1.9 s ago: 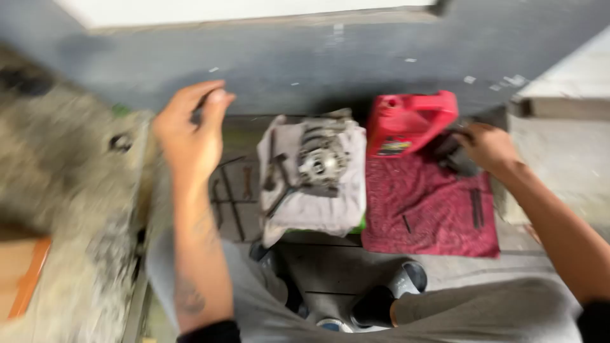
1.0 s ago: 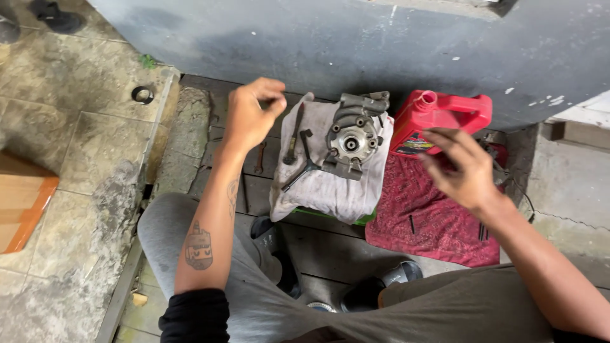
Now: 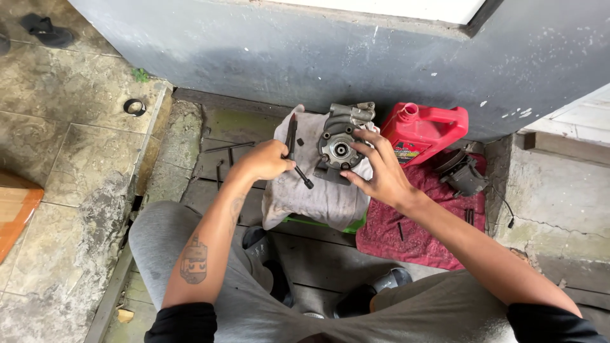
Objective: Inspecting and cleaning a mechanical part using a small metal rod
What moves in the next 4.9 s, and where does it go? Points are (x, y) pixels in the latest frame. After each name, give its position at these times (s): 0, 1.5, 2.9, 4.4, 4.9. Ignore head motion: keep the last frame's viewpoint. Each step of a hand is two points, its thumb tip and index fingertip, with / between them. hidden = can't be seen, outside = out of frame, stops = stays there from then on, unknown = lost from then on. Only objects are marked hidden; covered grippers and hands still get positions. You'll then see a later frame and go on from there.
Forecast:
Y-shaped black socket wrench: (291, 164) (301, 143) (267, 122) (261, 137) (298, 159)
left hand: (293, 168)/(285, 163) (293, 153)/(300, 144) (270, 134)/(247, 97) (263, 146)/(264, 137) (294, 172)/(298, 153)
right hand: (342, 170)/(351, 143) (343, 165)/(342, 158) (318, 165)/(321, 158) (324, 167)/(320, 139) (323, 178)/(322, 128)

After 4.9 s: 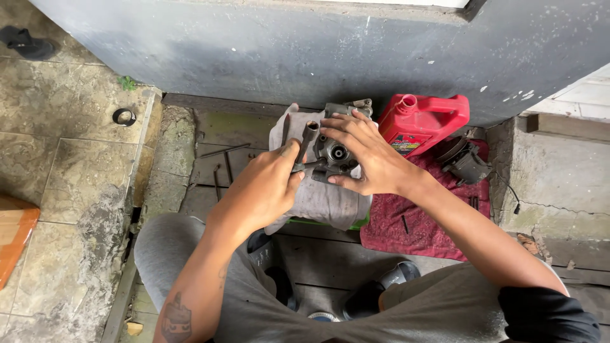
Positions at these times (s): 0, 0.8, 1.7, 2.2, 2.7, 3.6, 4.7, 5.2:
Y-shaped black socket wrench: (298, 164) (314, 165) (314, 176) (309, 178) (324, 168) (306, 175) stops
left hand: (295, 178)/(298, 157) (306, 177)/(318, 150) (307, 170)/(313, 166) (299, 168)/(327, 150) (318, 176)/(273, 91) (296, 192)/(309, 131) (296, 184)/(304, 174) (304, 177)/(300, 124)
right hand: (325, 180)/(321, 129) (338, 157)/(333, 132) (335, 182)/(335, 171) (313, 176)/(313, 173) (313, 174)/(316, 167) (319, 174)/(306, 167) (320, 171)/(311, 168) (315, 174)/(313, 171)

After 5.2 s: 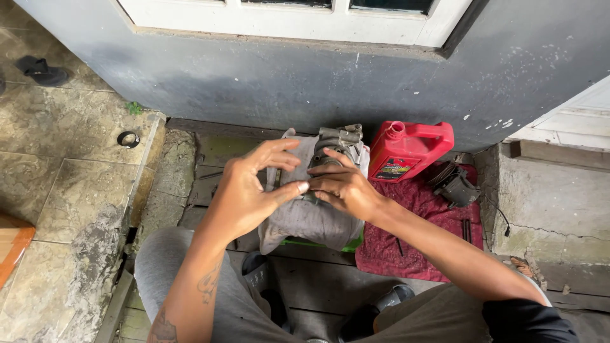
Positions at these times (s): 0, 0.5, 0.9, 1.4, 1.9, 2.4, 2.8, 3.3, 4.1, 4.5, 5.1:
left hand: (302, 192)/(299, 144) (295, 198)/(300, 164) (292, 196)/(306, 153) (299, 198)/(284, 144) (299, 197)/(296, 176) (297, 208)/(277, 205) (296, 189)/(295, 157) (295, 177)/(264, 142) (272, 162)/(244, 128) (282, 178)/(262, 154) (316, 196)/(323, 184)
right hand: (313, 192)/(311, 189) (311, 186)/(307, 184) (314, 188)/(307, 186) (308, 188)/(313, 184) (312, 189)/(313, 174) (310, 190)/(310, 186) (314, 193)/(307, 190) (312, 193)/(302, 185) (313, 192)/(308, 186) (312, 198)/(305, 185) (310, 188)/(319, 185)

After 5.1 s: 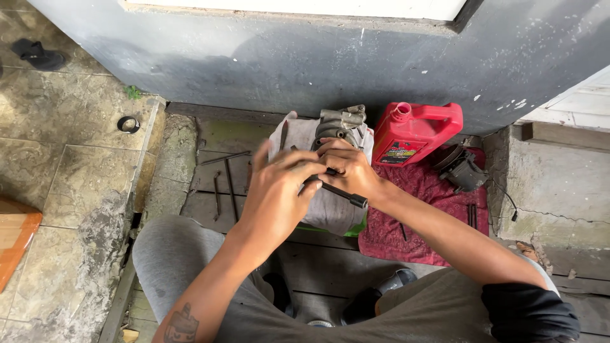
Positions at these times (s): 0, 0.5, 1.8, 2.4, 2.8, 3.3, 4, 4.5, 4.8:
silver metal compressor body: (338, 143) (336, 142) (336, 144) (335, 145) (333, 148) (335, 148) (336, 148) (336, 156) (337, 157)
left hand: (317, 183)/(324, 171) (300, 167)/(270, 124) (305, 202)/(307, 168) (325, 174)/(328, 117) (296, 180)/(284, 162) (304, 207)/(296, 187) (292, 203)/(312, 158) (300, 194)/(304, 193) (308, 191)/(307, 187)
right hand: (311, 175)/(321, 171) (312, 176)/(311, 171) (313, 175)/(312, 171) (313, 179)/(322, 177) (318, 206)/(314, 161) (324, 174)/(328, 169) (310, 182)/(310, 174) (330, 166)/(319, 156) (333, 170)/(326, 155)

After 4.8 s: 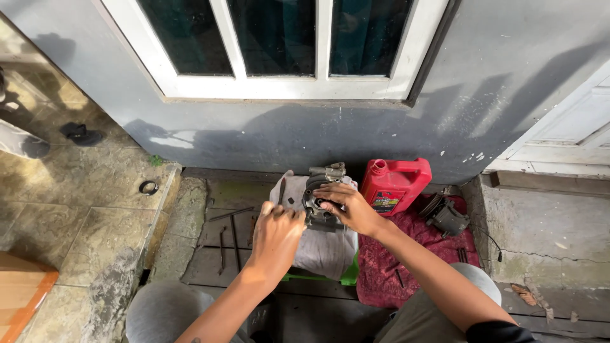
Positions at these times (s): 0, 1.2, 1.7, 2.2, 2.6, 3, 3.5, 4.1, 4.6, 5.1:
Y-shaped black socket wrench: (309, 224) (296, 213) (299, 223) (310, 213) (298, 211) (303, 215) (302, 215) (306, 217) (308, 205) (305, 201)
silver metal compressor body: (324, 196) (321, 195) (322, 192) (322, 191) (323, 195) (324, 195) (323, 195) (325, 194) (326, 185) (326, 184)
left hand: (300, 223)/(299, 220) (303, 219)/(299, 198) (281, 229)/(302, 208) (311, 221)/(298, 224) (304, 216)/(292, 202) (310, 220)/(301, 214) (323, 228)/(307, 182) (333, 229)/(313, 178) (339, 218)/(318, 170) (341, 218)/(320, 174)
right hand: (321, 207)/(315, 195) (319, 209)/(314, 197) (320, 209)/(314, 198) (320, 209)/(316, 196) (315, 227)/(317, 190) (316, 226)/(345, 171) (314, 228)/(345, 168) (314, 226)/(340, 165) (315, 216)/(340, 158) (317, 219)/(342, 158)

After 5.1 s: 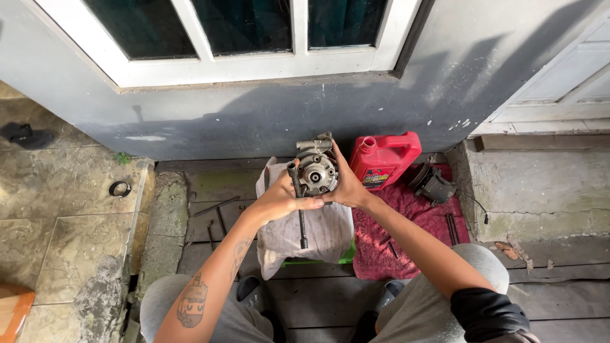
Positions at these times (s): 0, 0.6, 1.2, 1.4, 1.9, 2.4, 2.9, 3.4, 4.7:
Y-shaped black socket wrench: (298, 191) (303, 195) (302, 210) (306, 210) (305, 210) (299, 196) (301, 198) (297, 191) (306, 195)
left hand: (338, 206)/(310, 160) (321, 203)/(309, 190) (302, 197)/(311, 166) (296, 202)/(308, 188) (295, 207)/(299, 199) (300, 201)/(307, 182) (296, 205)/(297, 183) (306, 195)/(296, 187) (305, 193)/(303, 189)
right hand: (311, 206)/(330, 139) (313, 198)/(317, 151) (314, 199)/(318, 152) (318, 199)/(318, 153) (315, 199)/(318, 152) (313, 198)/(318, 152) (310, 198)/(316, 149) (309, 199)/(316, 150) (321, 195)/(320, 176)

